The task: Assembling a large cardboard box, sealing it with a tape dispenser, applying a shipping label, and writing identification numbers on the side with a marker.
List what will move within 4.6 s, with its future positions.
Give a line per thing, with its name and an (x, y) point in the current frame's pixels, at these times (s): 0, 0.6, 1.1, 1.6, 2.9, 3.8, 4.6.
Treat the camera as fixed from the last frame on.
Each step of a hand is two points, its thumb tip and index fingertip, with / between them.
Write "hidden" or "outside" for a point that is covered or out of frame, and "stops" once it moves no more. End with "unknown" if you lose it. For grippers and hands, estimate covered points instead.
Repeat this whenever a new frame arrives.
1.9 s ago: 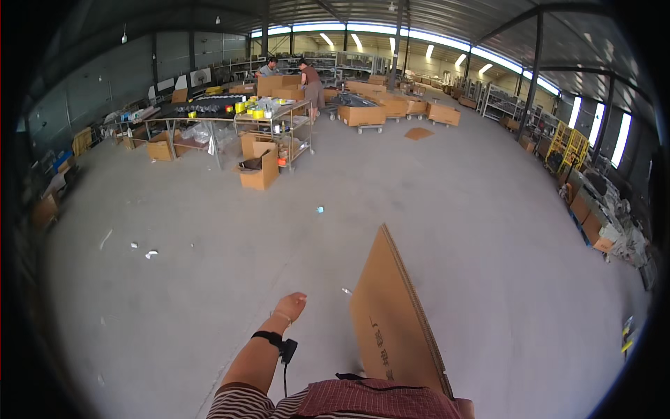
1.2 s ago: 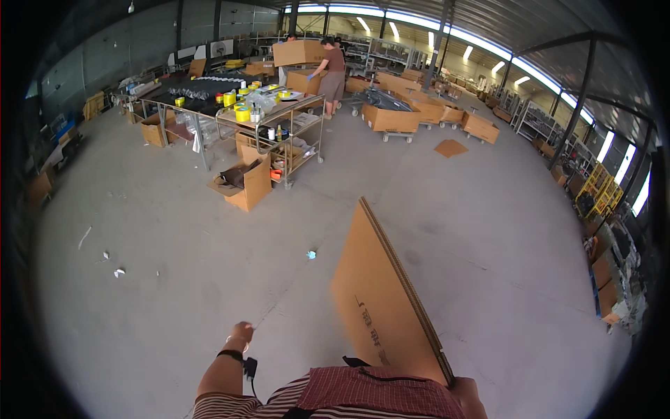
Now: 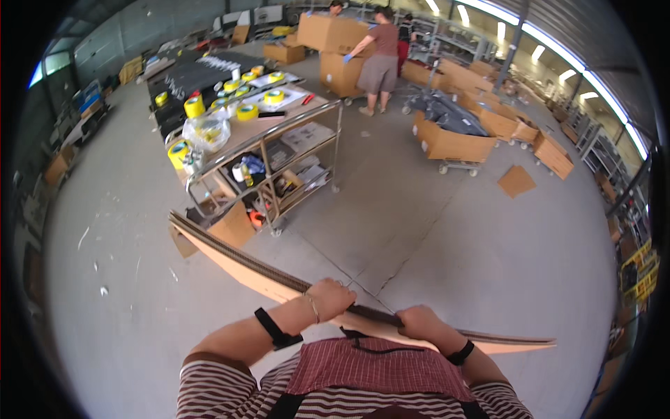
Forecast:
large brown cardboard box: (361, 319) (310, 215) (281, 192) (296, 180) (295, 197) (349, 155) (379, 121)
large flattened brown cardboard box: (363, 312) (307, 241) (282, 224) (294, 203) (277, 212) (303, 135) (303, 135)
left hand: (346, 304)/(353, 291) (292, 218)/(287, 208) (254, 214)/(249, 207) (245, 216)/(237, 212) (233, 196)/(229, 199) (314, 175)/(309, 175) (359, 134)/(353, 133)
right hand: (399, 327)/(401, 320) (338, 204)/(334, 203) (292, 182)/(289, 182) (311, 163)/(317, 175) (328, 176)/(328, 181) (412, 209)/(412, 210) (436, 149)/(434, 151)

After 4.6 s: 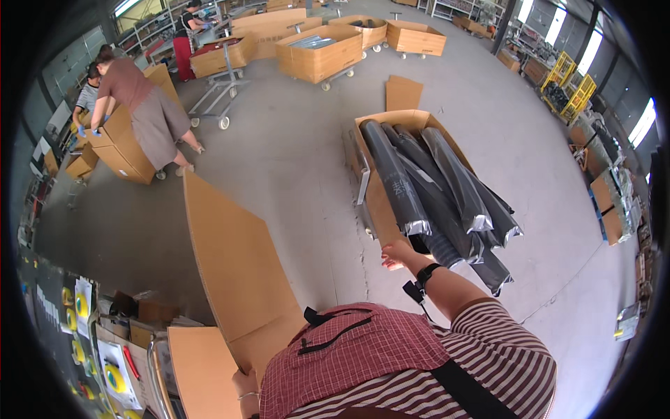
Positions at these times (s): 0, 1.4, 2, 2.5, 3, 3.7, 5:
large brown cardboard box: (246, 283) (228, 200) (219, 186) (206, 206) (211, 241) (206, 244) (217, 241)
wheeled cart with carton of gray wrapped rolls: (424, 194) (418, 171) hidden hidden hidden hidden hidden
left hand: (255, 370)/(245, 369) (236, 265)/(227, 275) (226, 228)/(222, 238) (201, 232)/(197, 241) (213, 248)/(216, 250) (210, 253)/(216, 261) (282, 316)/(283, 327)
right hand: (383, 251)/(380, 251) (361, 174)/(370, 174) (357, 147)/(359, 146) (304, 128)/(305, 129) (230, 177)/(231, 181) (193, 211)/(197, 212) (208, 200)/(207, 202)

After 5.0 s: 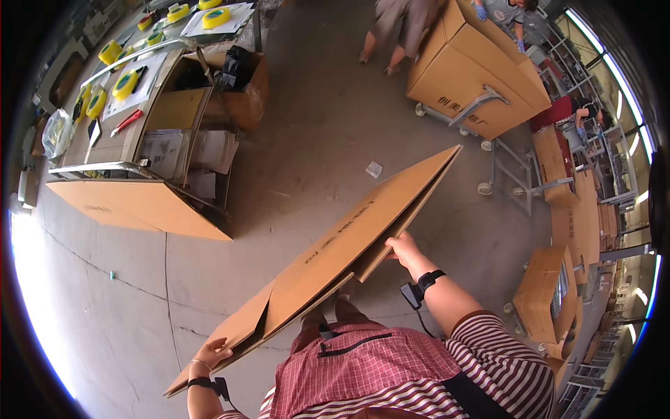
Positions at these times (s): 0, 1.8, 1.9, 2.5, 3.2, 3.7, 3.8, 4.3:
large brown cardboard box: (325, 264) (360, 170) (362, 165) (389, 154) (381, 143) (350, 107) (381, 144) (379, 72)
yellow handheld tape dispenser: outside outside outside outside outside outside outside (310, 39)
left hand: (232, 353)/(225, 340) (229, 180)/(226, 180) (235, 173)/(232, 174) (294, 131)/(291, 133) (239, 2)/outside outside outside (286, 27)/(299, 30)
right hand: (387, 240)/(385, 233) (485, 229)/(485, 224) (486, 232)/(486, 226) (452, 243)/(451, 241) (375, 194)/(373, 195) (414, 57)/(409, 63) (369, 180)/(372, 182) (337, 60)/(343, 52)

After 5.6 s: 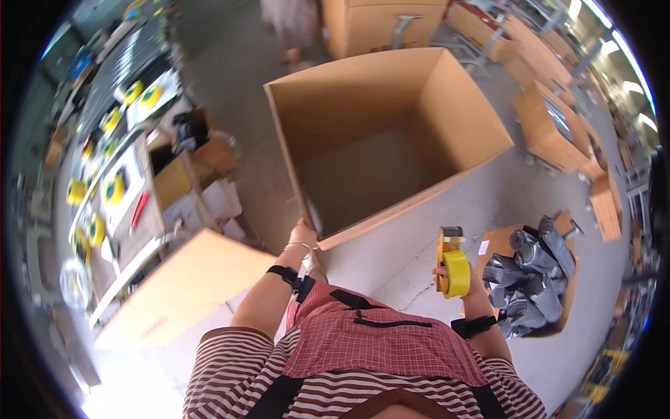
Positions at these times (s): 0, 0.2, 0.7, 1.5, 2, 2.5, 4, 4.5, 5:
large brown cardboard box: (377, 147) (381, 177) (366, 289) (302, 387) outside outside (248, 388) (274, 373) (261, 379)
yellow handheld tape dispenser: (453, 267) (468, 300) (451, 386) (350, 391) (323, 388) (338, 401) (327, 410) (329, 392) (337, 382)
left hand: (313, 231)/(306, 221) (318, 287)/(314, 275) (298, 382)/(298, 371) outside outside outside (257, 414)/(241, 405) (265, 408)/(259, 396) outside
right hand: (441, 270)/(441, 260) (457, 300)/(459, 288) (458, 374)/(447, 374) (349, 398)/(348, 388) (318, 396)/(325, 385) (334, 404)/(336, 398) (343, 413)/(347, 406) (331, 391)/(333, 386) (342, 381)/(341, 376)

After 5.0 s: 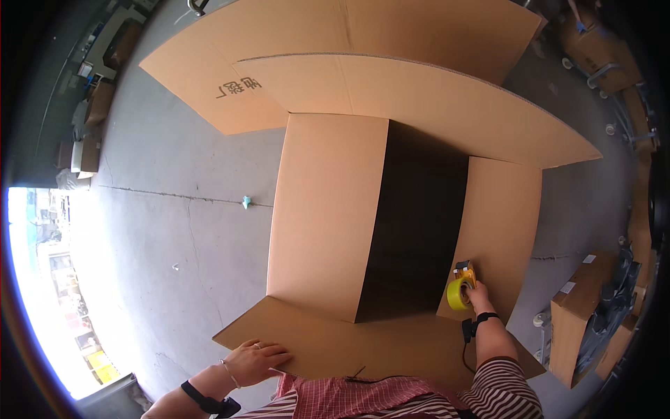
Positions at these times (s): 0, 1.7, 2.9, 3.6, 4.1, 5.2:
large brown cardboard box: (398, 220) (399, 230) (393, 224) (362, 220) (362, 220) (374, 215)
yellow handheld tape dispenser: (461, 288) (409, 247) (400, 230) (373, 223) (332, 217) (317, 217)
left hand: (281, 380)/(292, 358) (294, 207)/(257, 200) (307, 207)/(270, 200) (344, 220)/(354, 225) (297, 206)/(302, 210) (294, 218)/(281, 197)
right hand: (466, 289)/(466, 283) (415, 243)/(423, 227) (406, 233)/(409, 208) (384, 231)/(379, 211) (346, 228)/(338, 205) (338, 229)/(314, 203)

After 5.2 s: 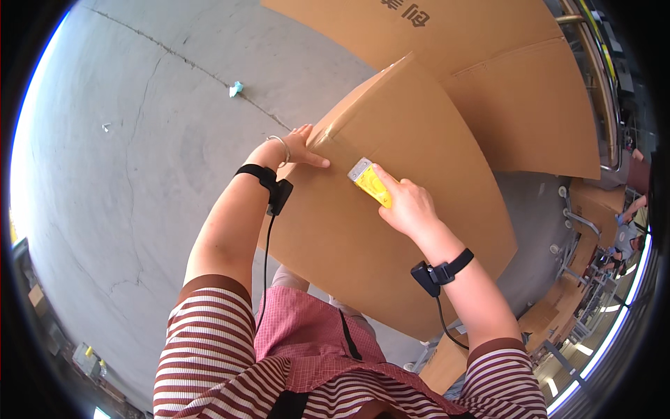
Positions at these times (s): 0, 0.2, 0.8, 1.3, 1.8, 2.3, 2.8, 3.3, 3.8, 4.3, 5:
large brown cardboard box: (393, 199) (398, 201) (373, 212) (375, 214) (392, 216) (387, 203) (387, 203) (387, 203) (395, 212) (423, 238) (455, 271)
yellow handheld tape dispenser: (372, 183) (369, 182) (493, 324) (469, 298) (462, 285) (486, 321) (429, 309) (366, 270) (447, 324) (447, 310) (460, 342)
left hand: (323, 158)/(315, 121) (348, 128)/(326, 106) (320, 105)/(297, 82) (401, 212)/(416, 191) (461, 300)/(463, 290) (479, 303)/(468, 299) (408, 273)/(403, 277) (263, 165)/(249, 154) (271, 154)/(248, 139) (438, 320)/(447, 312) (464, 320)/(454, 327)
right hand: (388, 209)/(379, 167) (383, 207)/(374, 168) (490, 335)/(493, 314) (471, 309)/(472, 294) (465, 294)/(464, 289) (480, 330)/(494, 319) (431, 322)/(446, 301) (375, 289)/(382, 263) (447, 337)/(456, 319) (450, 318)/(453, 309) (453, 350)/(468, 338)

